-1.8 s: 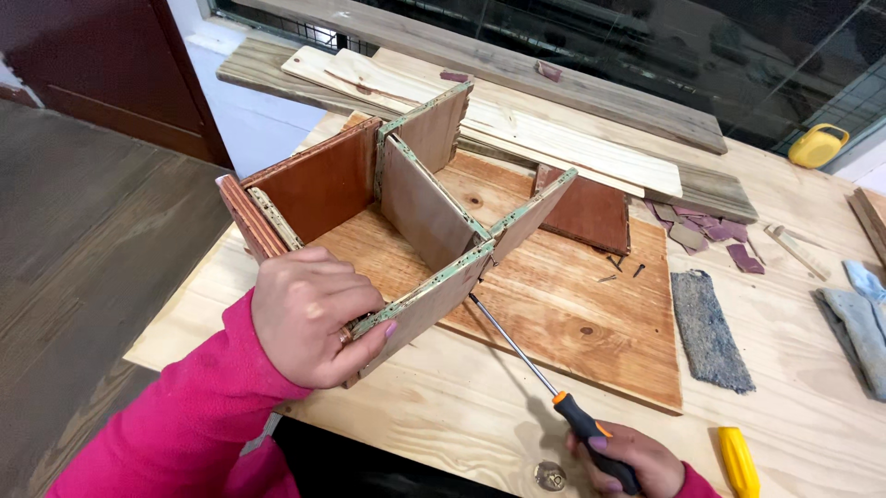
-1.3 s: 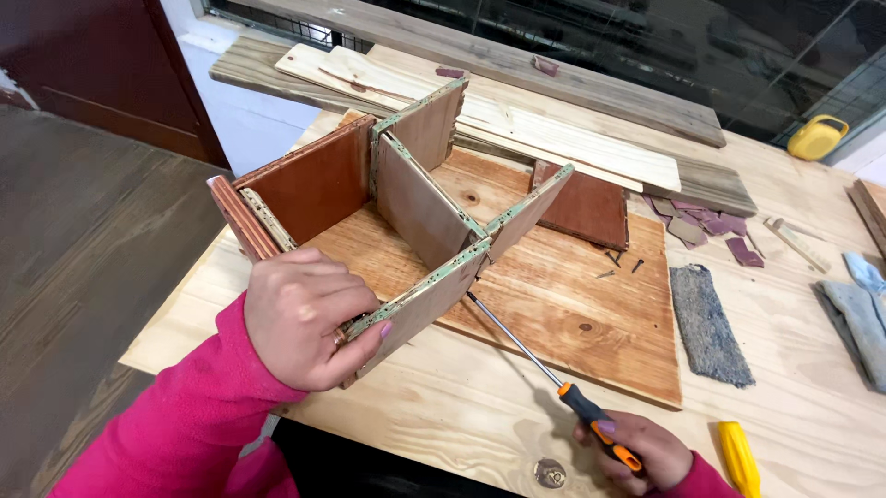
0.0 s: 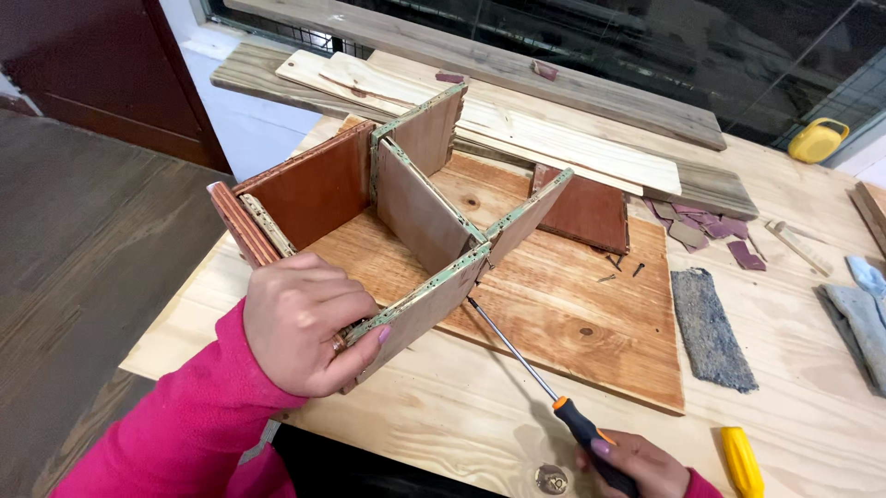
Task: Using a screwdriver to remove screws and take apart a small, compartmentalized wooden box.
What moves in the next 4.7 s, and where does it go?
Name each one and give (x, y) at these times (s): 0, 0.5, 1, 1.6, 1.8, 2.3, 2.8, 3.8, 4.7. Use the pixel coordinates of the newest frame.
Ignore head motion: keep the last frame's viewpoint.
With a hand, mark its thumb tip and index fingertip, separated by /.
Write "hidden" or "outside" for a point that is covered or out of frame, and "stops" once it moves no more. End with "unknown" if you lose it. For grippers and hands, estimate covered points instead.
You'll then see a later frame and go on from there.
black and orange screwdriver: (563, 407) (564, 407) (570, 402) (577, 394) (582, 391) (570, 404) (586, 391) (574, 401) (569, 413)
right hand: (596, 441)/(579, 466) (590, 450)/(586, 464) (597, 443)/(596, 451) (612, 446)/(622, 421) (617, 428)/(637, 412) (627, 439)/(588, 447) (647, 427)/(633, 417) (601, 450)/(609, 402) (626, 443)/(583, 453)

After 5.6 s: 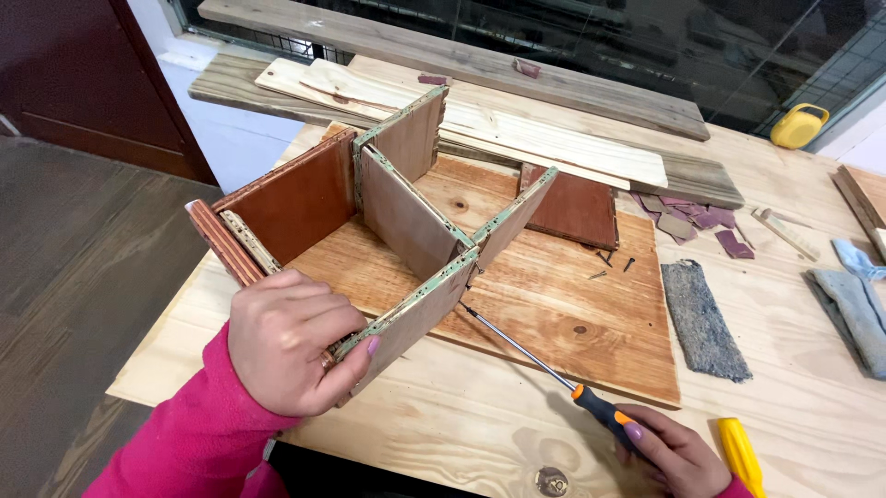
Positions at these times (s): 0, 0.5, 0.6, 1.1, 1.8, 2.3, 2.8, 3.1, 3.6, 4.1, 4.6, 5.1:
black and orange screwdriver: (580, 394) (589, 389) (577, 400) (563, 401) (585, 399) (584, 402) (581, 405) (578, 412) (587, 399) stops
right hand: (631, 432)/(611, 411) (621, 441)/(630, 398) (620, 431)/(607, 443) (616, 425)/(607, 414) (623, 439)/(617, 423) (622, 438)/(614, 429) (620, 439)/(611, 432) (632, 441)/(589, 456) (621, 440)/(631, 407) (622, 444)/(642, 413) (617, 448)/(621, 415) (618, 448)/(628, 419)

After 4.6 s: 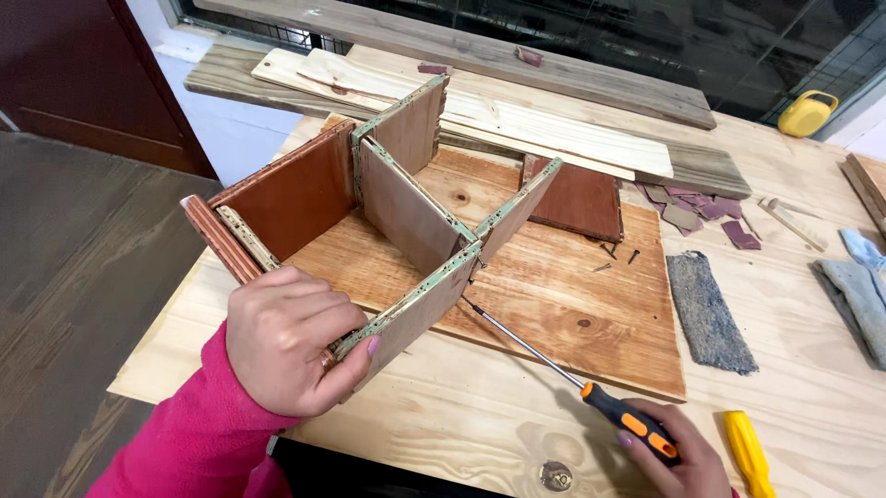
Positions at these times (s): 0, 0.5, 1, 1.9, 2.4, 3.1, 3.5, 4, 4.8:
black and orange screwdriver: (590, 393) (592, 391) (541, 411) (505, 378) (505, 378) (607, 409) (600, 380) stops
dark screw: (471, 304) (471, 304) (471, 304) (479, 296) (593, 269) stops
left hand: (375, 332)/(354, 335) (373, 328)/(350, 335) (373, 324)/(352, 334) (384, 316)/(362, 336) (379, 317)/(362, 333) (383, 317)/(362, 334) (382, 321)/(362, 338) stops
right hand: (622, 440)/(626, 407) (623, 439)/(633, 411) (581, 438)/(583, 411) (477, 304)/(491, 304) (581, 282)/(594, 270) (645, 445)/(635, 423) (640, 409)/(621, 386) (637, 403)/(615, 383) (636, 409)/(607, 395)

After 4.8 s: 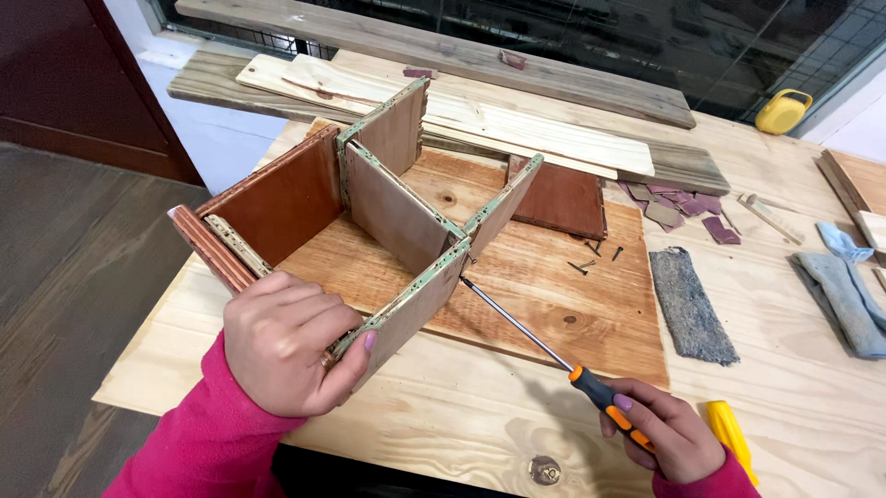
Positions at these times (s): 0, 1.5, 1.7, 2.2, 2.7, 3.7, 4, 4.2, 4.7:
black and orange screwdriver: (579, 376) (587, 369) (590, 368) (594, 364) (592, 368) (586, 374) stops
right hand: (622, 402)/(593, 389) (627, 416)/(633, 382) (622, 408)/(637, 380) (628, 410)/(648, 376) (630, 421)/(646, 374) (638, 407)/(626, 390) (623, 424)/(641, 376) (650, 404)/(629, 391) (623, 423)/(623, 389)

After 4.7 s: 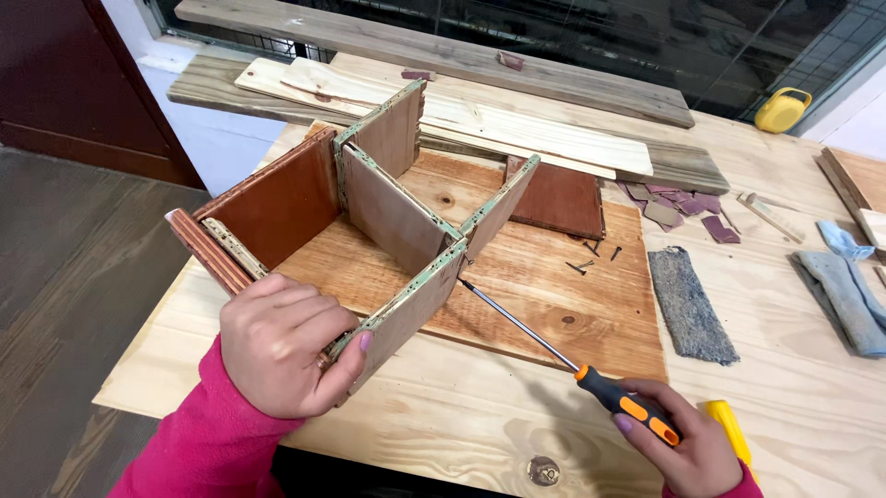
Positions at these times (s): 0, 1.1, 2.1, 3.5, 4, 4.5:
black and orange screwdriver: (584, 375) (583, 385) (510, 378) stops
dark screw: (462, 281) (462, 281) (461, 279) (586, 263) stops
dark screw: (469, 260) (469, 260) (469, 260) (465, 262) (466, 262) (488, 271)
right hand: (622, 423)/(622, 389) (651, 399)/(623, 398) (465, 279)/(466, 301) (465, 267)/(477, 274) (466, 268)/(476, 277) (488, 267)/(507, 283)

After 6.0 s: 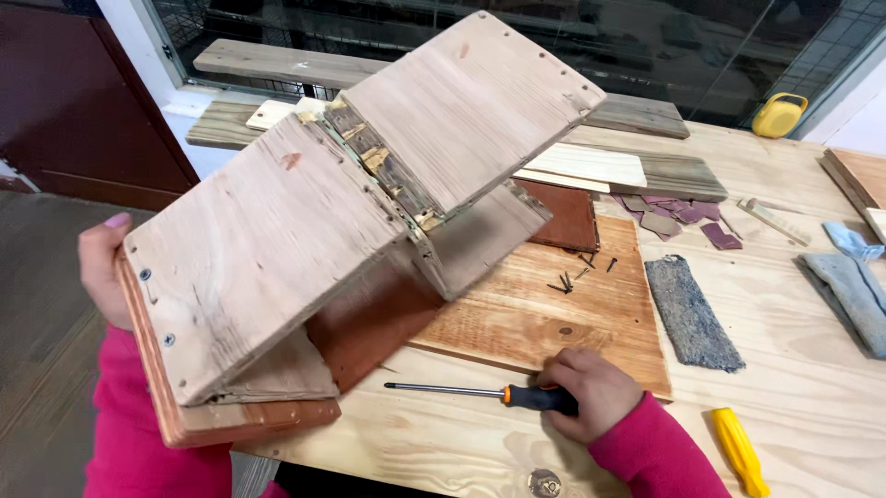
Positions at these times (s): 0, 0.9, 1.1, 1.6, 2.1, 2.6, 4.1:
compartmentalized wooden box: (353, 242) (356, 265) (360, 267) (348, 233) (367, 252) (375, 255) (371, 248)
black and orange screwdriver: (508, 396) (533, 410) (540, 404) (592, 364) (583, 354) (559, 412) (559, 419)
left hand: (143, 241)/(132, 233) (185, 237)/(171, 211) (176, 253)/(173, 232) (210, 270)/(241, 262) (237, 290)/(288, 305) (214, 332)/(203, 284) (297, 373)/(306, 337)
right hand: (550, 413)/(538, 388) (577, 429)/(567, 406) (586, 424)/(575, 402) (623, 398)/(617, 367) (614, 390)/(609, 358) (595, 444)/(574, 420) (598, 441)/(573, 431)

